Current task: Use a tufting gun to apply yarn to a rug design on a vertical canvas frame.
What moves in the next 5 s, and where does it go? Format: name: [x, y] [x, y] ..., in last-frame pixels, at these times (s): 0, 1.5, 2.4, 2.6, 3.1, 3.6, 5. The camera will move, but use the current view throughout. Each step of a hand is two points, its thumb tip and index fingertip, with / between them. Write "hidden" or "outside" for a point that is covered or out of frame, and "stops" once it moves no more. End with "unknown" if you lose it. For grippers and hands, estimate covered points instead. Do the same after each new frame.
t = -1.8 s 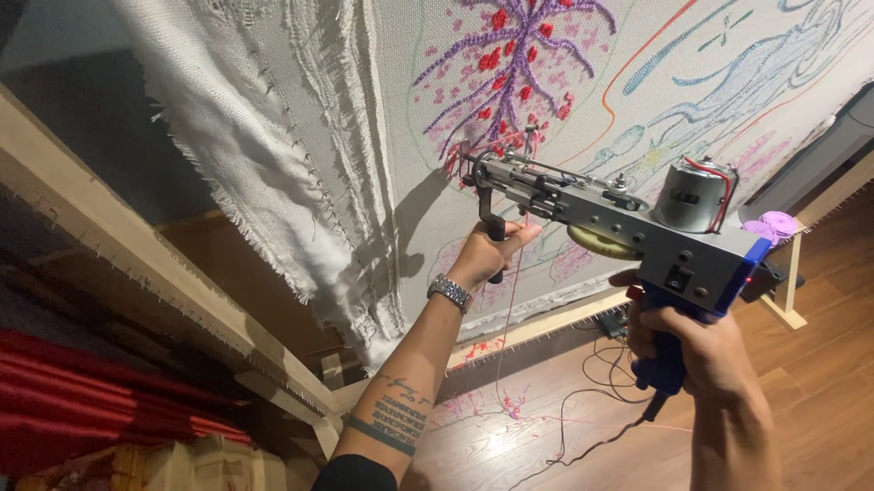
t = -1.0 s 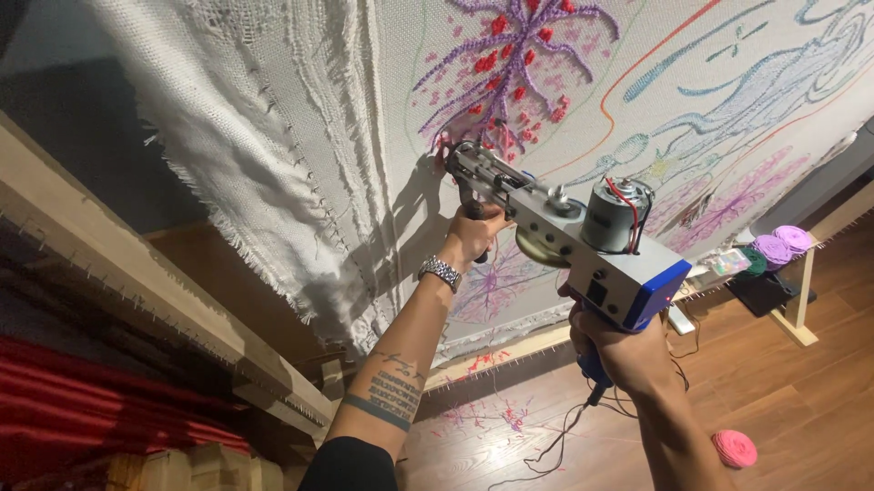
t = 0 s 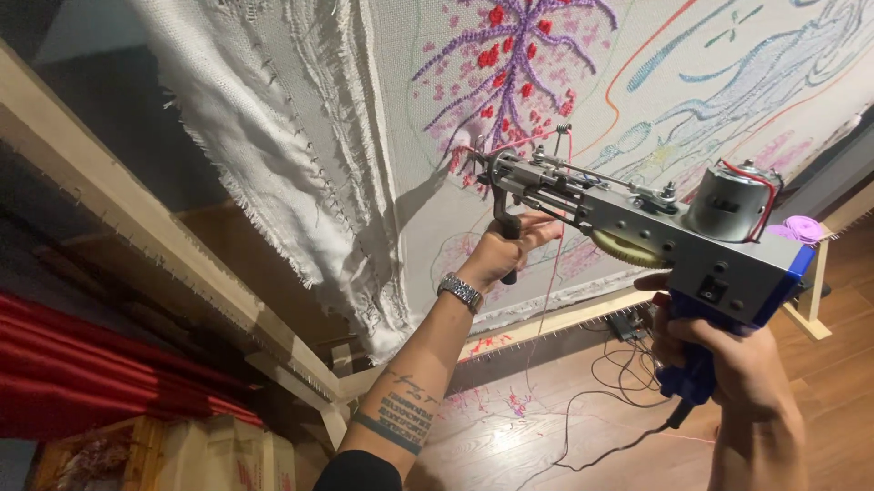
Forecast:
silver and blue tufting gun: [655, 237] [651, 251] [622, 240] [609, 235] [599, 235] [644, 248] [577, 218]
left hand: [549, 233]/[554, 224] [538, 242]/[542, 235] [536, 241]/[535, 238] [533, 234]/[532, 230] [530, 222]/[526, 218] [544, 244]/[542, 234] [515, 205]/[511, 199]
right hand: [679, 333]/[656, 286] [665, 339]/[634, 294] [637, 331]/[612, 288] [624, 324]/[600, 282] [604, 317]/[597, 293] [658, 332]/[628, 289] [576, 296]/[575, 290]

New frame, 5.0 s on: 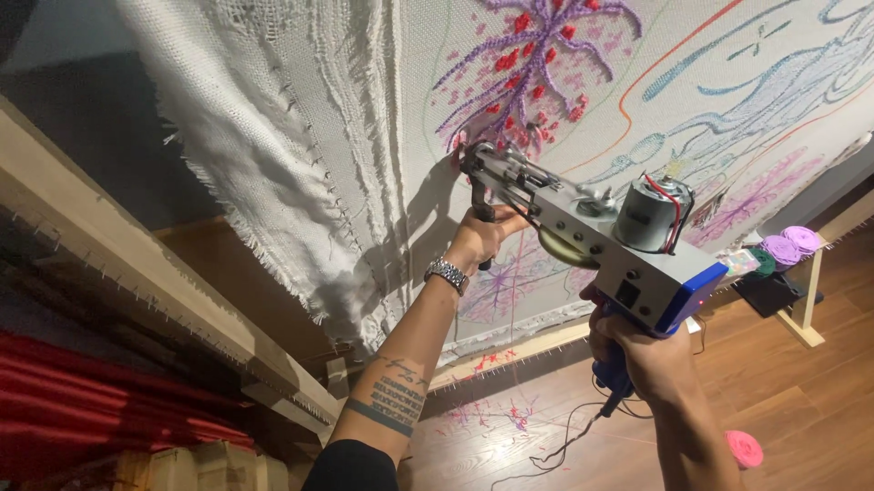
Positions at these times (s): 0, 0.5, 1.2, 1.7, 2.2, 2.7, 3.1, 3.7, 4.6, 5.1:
silver and blue tufting gun: [595, 240] [611, 241] [697, 279] [742, 269] [724, 266] [717, 262] [681, 270] [664, 274] [610, 241] [608, 232]
left hand: [527, 221]/[522, 213] [533, 218]/[528, 218] [572, 253]/[575, 250] [504, 189]/[483, 187] [477, 181]/[474, 179] [547, 251]/[537, 235] [575, 259]/[576, 260] [568, 266]/[563, 265] [539, 221]/[529, 213] [539, 210]/[528, 214]
right hand: [600, 329]/[599, 323] [619, 332]/[608, 297] [705, 390]/[676, 330] [758, 378]/[723, 324] [753, 357]/[720, 320] [746, 350]/[709, 307] [722, 363]/[684, 304] [696, 372]/[659, 312] [626, 331]/[623, 321] [627, 323]/[620, 300]

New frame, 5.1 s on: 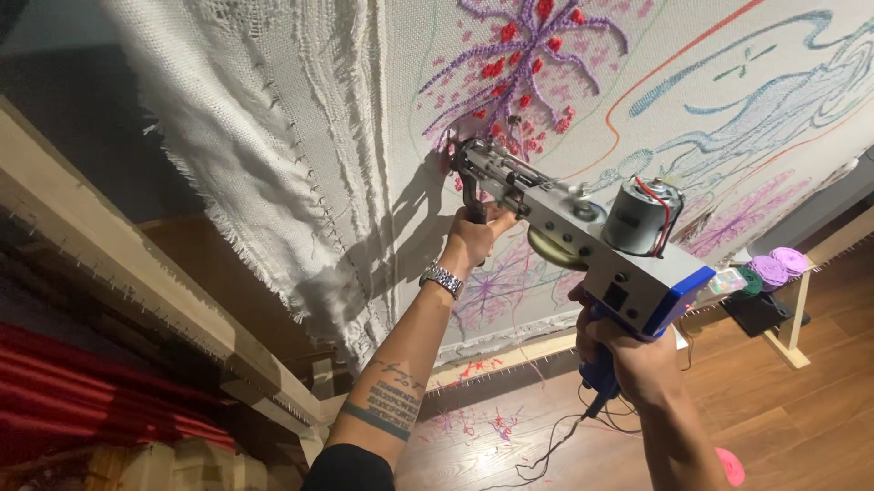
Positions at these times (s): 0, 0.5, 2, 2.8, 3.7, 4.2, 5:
silver and blue tufting gun: [582, 243] [629, 257] [600, 251] [607, 249] [687, 296] [672, 298] [668, 298]
left hand: [518, 219]/[507, 223] [535, 236]/[536, 231] [526, 234]/[522, 233] [531, 232]/[529, 223] [572, 276]/[569, 271] [555, 278]/[557, 274] [558, 278]/[554, 279]
right hand: [592, 334]/[586, 311] [650, 358]/[630, 306] [618, 350]/[600, 304] [623, 345]/[606, 291] [715, 409]/[681, 352] [696, 404]/[658, 360] [690, 407]/[646, 349]

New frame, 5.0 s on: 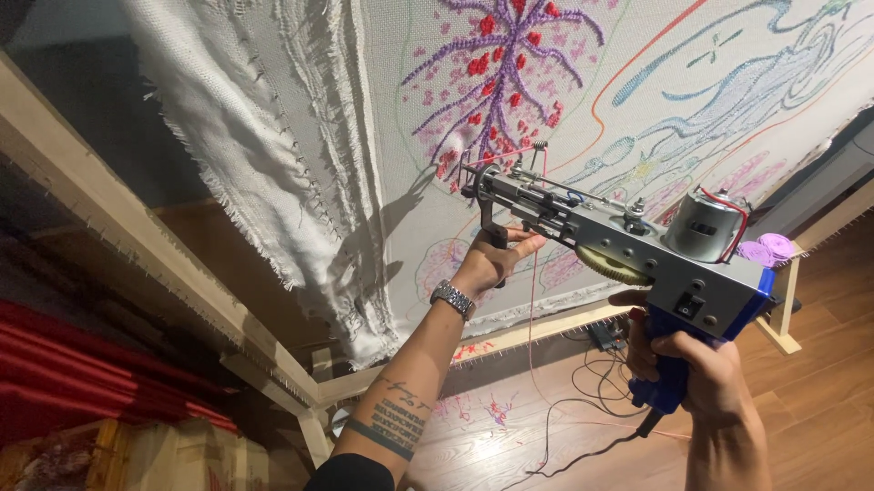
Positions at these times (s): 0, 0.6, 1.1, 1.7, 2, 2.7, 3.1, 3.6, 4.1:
silver and blue tufting gun: [639, 254] [616, 248] [559, 229] [559, 222] [553, 228] [574, 222] [630, 222] [702, 230] [652, 231]
left hand: [540, 244]/[537, 247] [534, 238]/[532, 237] [509, 211]/[503, 209] [498, 203]/[497, 206] [484, 195]/[483, 201] [507, 198]/[506, 194] [528, 213]/[535, 209] [566, 222]/[571, 218] [551, 234]/[548, 234]
right hand: [657, 346]/[618, 299] [637, 338]/[604, 292] [569, 309]/[559, 296] [574, 295]/[564, 262] [577, 292]/[569, 281] [590, 297]/[585, 264] [662, 305]/[633, 269] [733, 325]/[684, 277] [690, 320]/[649, 278]

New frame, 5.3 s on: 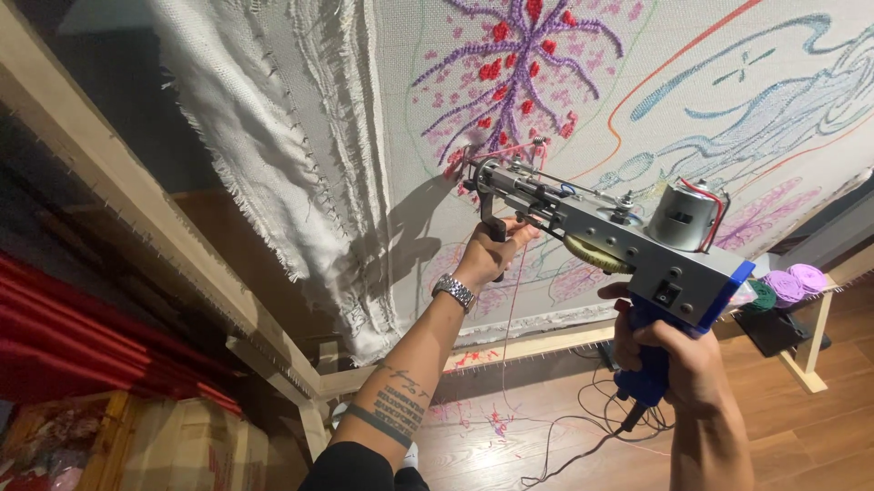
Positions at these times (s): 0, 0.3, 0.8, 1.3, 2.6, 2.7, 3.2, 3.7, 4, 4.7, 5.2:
silver and blue tufting gun: [620, 245] [601, 234] [605, 244] [613, 243] [559, 229] [559, 228] [606, 223] [679, 247] [649, 250] [635, 248] [579, 237]
left hand: [532, 230]/[534, 230] [527, 224]/[528, 227] [526, 228]/[523, 225] [529, 228]/[517, 226] [498, 215]/[496, 215] [499, 207]/[495, 213] [530, 213]/[529, 209] [562, 233]/[564, 230] [551, 242]/[549, 244] [544, 245]/[545, 242] [522, 222]/[513, 222]
right hand: [642, 336]/[608, 295] [618, 327]/[592, 284] [620, 337]/[595, 289] [635, 328]/[604, 285] [572, 303]/[569, 290] [575, 302]/[569, 283] [622, 314]/[608, 272] [704, 345]/[662, 291] [680, 348]/[641, 297] [658, 345]/[622, 297] [587, 326]/[573, 284]

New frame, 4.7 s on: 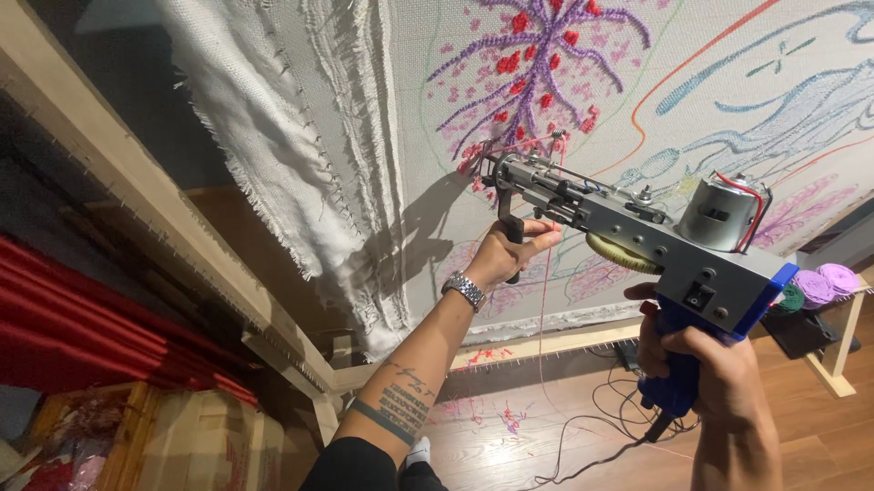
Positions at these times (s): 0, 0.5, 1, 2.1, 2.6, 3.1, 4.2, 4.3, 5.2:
silver and blue tufting gun: [650, 243] [591, 231] [575, 228] [664, 242] [681, 255] [656, 251] [583, 223] [579, 219] [657, 228]
left hand: [556, 239]/[557, 236] [533, 216]/[525, 216] [508, 211]/[507, 207] [555, 227]/[559, 222] [579, 235]/[582, 231] [558, 251]/[553, 255] [529, 212]/[522, 204] [527, 212]/[520, 204] [556, 216]/[558, 221]
right hand: [672, 342]/[635, 293] [598, 322]/[585, 279] [565, 317]/[554, 283] [675, 338]/[647, 289] [698, 362]/[666, 307] [678, 353]/[640, 299] [585, 309]/[585, 318] [582, 306]/[583, 318] [683, 325]/[665, 272]

